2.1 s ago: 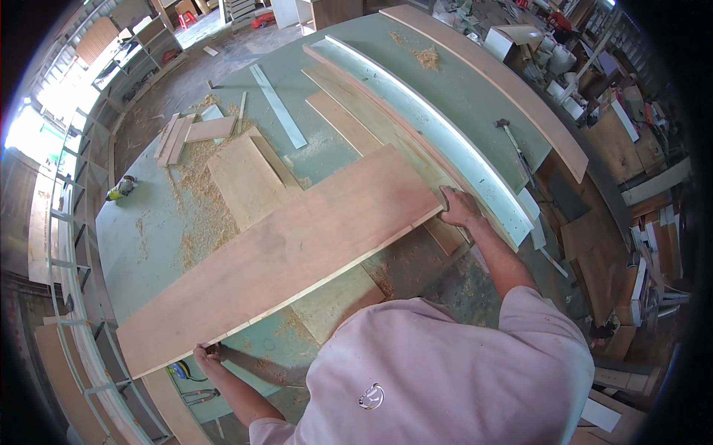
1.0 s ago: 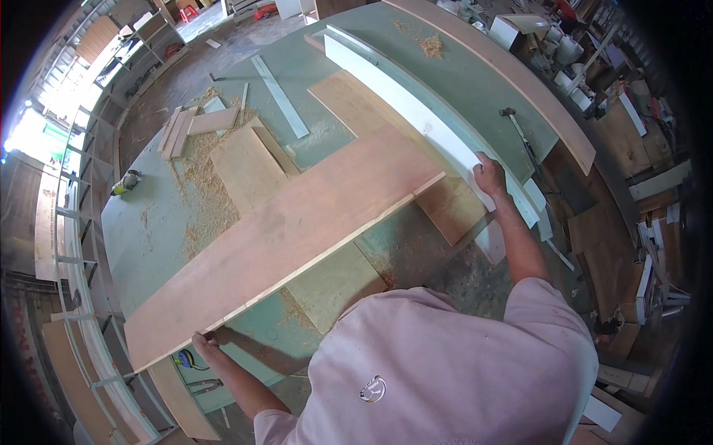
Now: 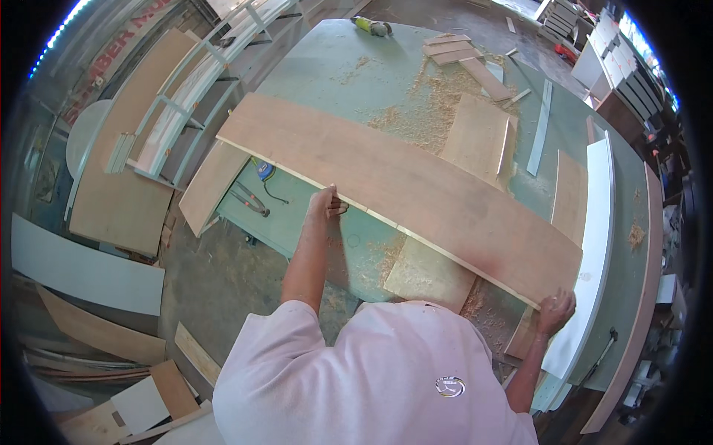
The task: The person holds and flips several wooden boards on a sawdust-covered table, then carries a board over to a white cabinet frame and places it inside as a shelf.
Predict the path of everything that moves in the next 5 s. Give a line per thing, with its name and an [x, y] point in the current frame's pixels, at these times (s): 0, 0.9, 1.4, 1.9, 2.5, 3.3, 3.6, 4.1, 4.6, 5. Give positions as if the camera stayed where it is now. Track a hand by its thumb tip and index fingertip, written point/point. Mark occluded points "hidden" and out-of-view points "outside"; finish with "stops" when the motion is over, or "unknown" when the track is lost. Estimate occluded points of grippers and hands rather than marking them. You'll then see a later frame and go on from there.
long plywood board: [412, 191] [453, 215] [457, 214] [452, 214] [501, 234] [507, 235] [507, 235] [500, 229] [455, 209] [449, 203]
long white-faced wooden strip: [596, 250] [596, 250] [596, 250] [595, 271] stops
left hand: [332, 184]/[336, 193] [314, 179]/[314, 191] [320, 180]/[320, 190] [377, 217]/[364, 227] [524, 298]/[519, 281] [558, 222]/[546, 212] [556, 224]/[545, 211] [466, 212]/[457, 204] [318, 177]/[322, 192] [332, 181]/[339, 189]
right hand: [556, 298]/[568, 288] [543, 291]/[557, 290] [549, 292]/[561, 287] [582, 320]/[591, 320] [567, 332]/[572, 333] [510, 344]/[522, 339] [514, 345]/[526, 340] [537, 287]/[545, 277] [535, 267]/[546, 264] [535, 262]/[546, 259]

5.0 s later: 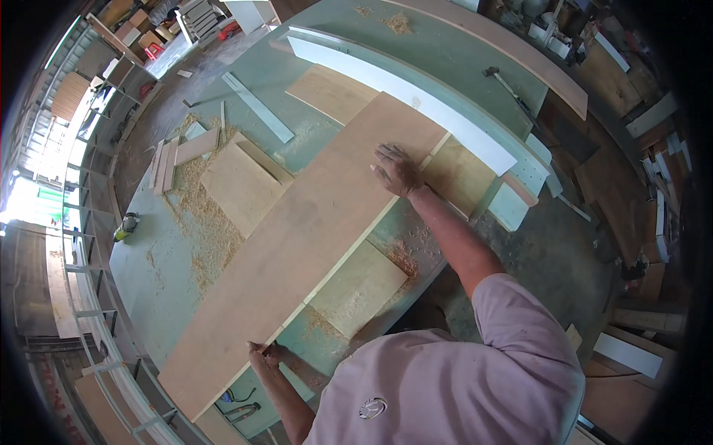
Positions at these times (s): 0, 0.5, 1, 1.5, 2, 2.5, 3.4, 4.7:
long plywood board: [295, 239] [293, 241] [283, 251] [291, 245] [284, 247] [281, 247] [277, 242] [266, 232]
left hand: [245, 341]/[255, 338] [247, 340]/[257, 332] [251, 333]/[258, 333] [246, 330]/[256, 334] [246, 329]/[255, 330] [245, 328]/[252, 330] [242, 322]/[249, 325] [230, 310]/[237, 314]
right hand: [375, 167]/[377, 151] [374, 167]/[375, 152] [370, 161]/[372, 147] [368, 159]/[370, 145] [367, 158]/[369, 145] [365, 155]/[367, 142] [360, 150]/[360, 137] [345, 141]/[346, 129]

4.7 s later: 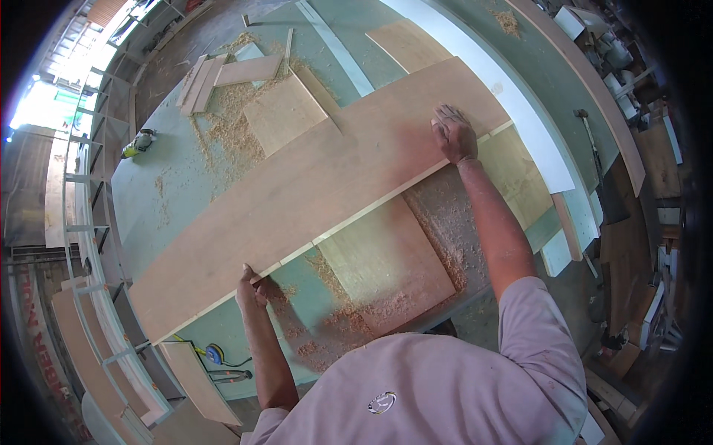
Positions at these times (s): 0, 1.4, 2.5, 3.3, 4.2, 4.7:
long plywood board: [310, 187] [303, 163] [298, 152] [291, 152] [289, 149] [286, 142]
left hand: [245, 264]/[251, 269] [232, 244]/[239, 249] [224, 232]/[232, 239] [224, 224]/[230, 230] [223, 217]/[229, 225] [224, 214]/[229, 226]
right hand: [436, 122]/[439, 109] [419, 102]/[422, 92] [411, 92]/[414, 83] unknown

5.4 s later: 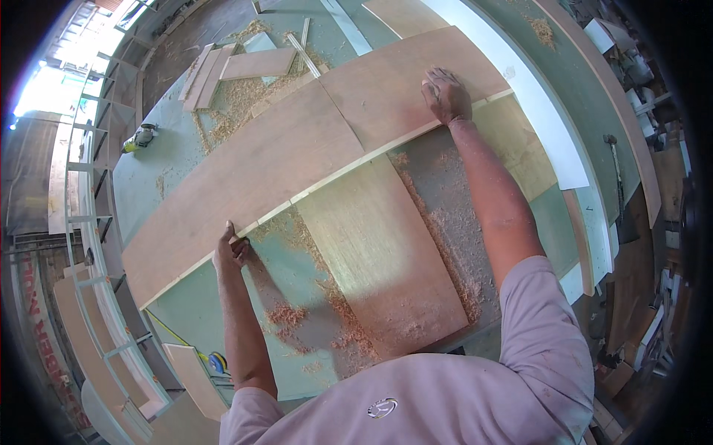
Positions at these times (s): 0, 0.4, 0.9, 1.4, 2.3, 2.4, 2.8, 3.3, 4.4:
long plywood board: [299, 148] [297, 148] [296, 146] [295, 146] [242, 179] [242, 179] [241, 182] [223, 214] [198, 204]
short plywood panel with a freshly sawn end: hidden hidden hidden hidden [409, 83] [410, 82] [400, 70] [388, 55] [437, 57]
left hand: [229, 221]/[233, 234] [229, 220]/[233, 233] [228, 218]/[231, 230] [227, 217]/[231, 229] [224, 212]/[228, 224] [224, 212]/[228, 224] [219, 218]/[226, 229] [201, 270]/[211, 274] [322, 408]/[330, 405]

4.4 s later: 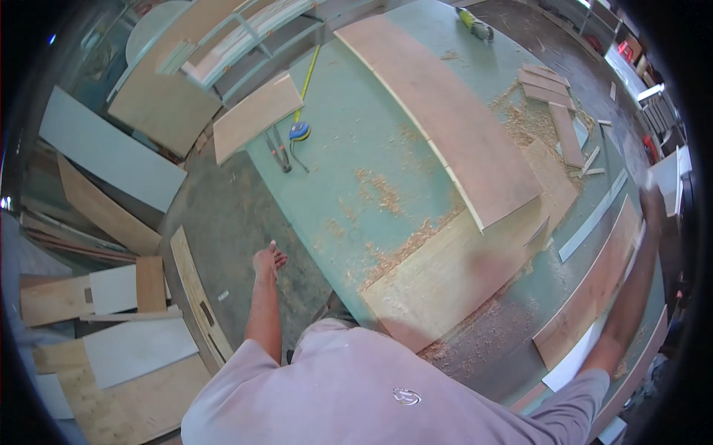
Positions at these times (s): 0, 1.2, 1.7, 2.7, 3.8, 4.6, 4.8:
short plywood panel with a freshly sawn end: [593, 284] outside [327, 340] [217, 199] [260, 123] stops
left hand: [272, 241]/[275, 249] [296, 202]/[315, 205] [237, 253]/[258, 257] [187, 207]/[194, 212] [232, 156]/[232, 159] [229, 146]/[232, 150] [229, 143]/[234, 149]

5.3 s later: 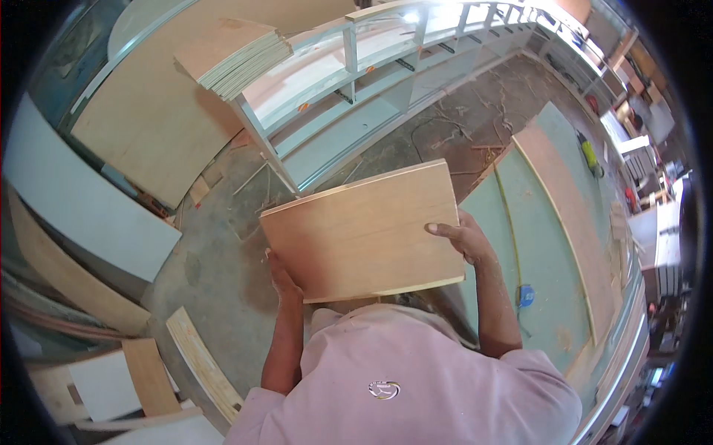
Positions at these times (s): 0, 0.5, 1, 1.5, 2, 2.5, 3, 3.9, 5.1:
short plywood panel with a freshly sawn end: [365, 236] [307, 213] [411, 176] [430, 96] [480, 96] [512, 96] [539, 88] [560, 98] [584, 50]
short plywood panel with pale edging: [363, 231] [305, 207] [409, 171] [459, 118] [483, 91] [516, 93] [542, 85] [562, 96] [583, 47]
left hand: [269, 250]/[284, 243] [237, 244]/[249, 252] [163, 75]/[234, 46] outside outside outside outside [557, 1]/[570, 13] [575, 41]/[577, 49]
right hand: [432, 224]/[430, 211] [323, 221]/[337, 206] [428, 180]/[447, 181] [454, 117]/[465, 122] [487, 98]/[498, 107] [513, 98]/[524, 110] [542, 88]/[548, 96] [559, 96]/[565, 104] [595, 59]/[594, 63]

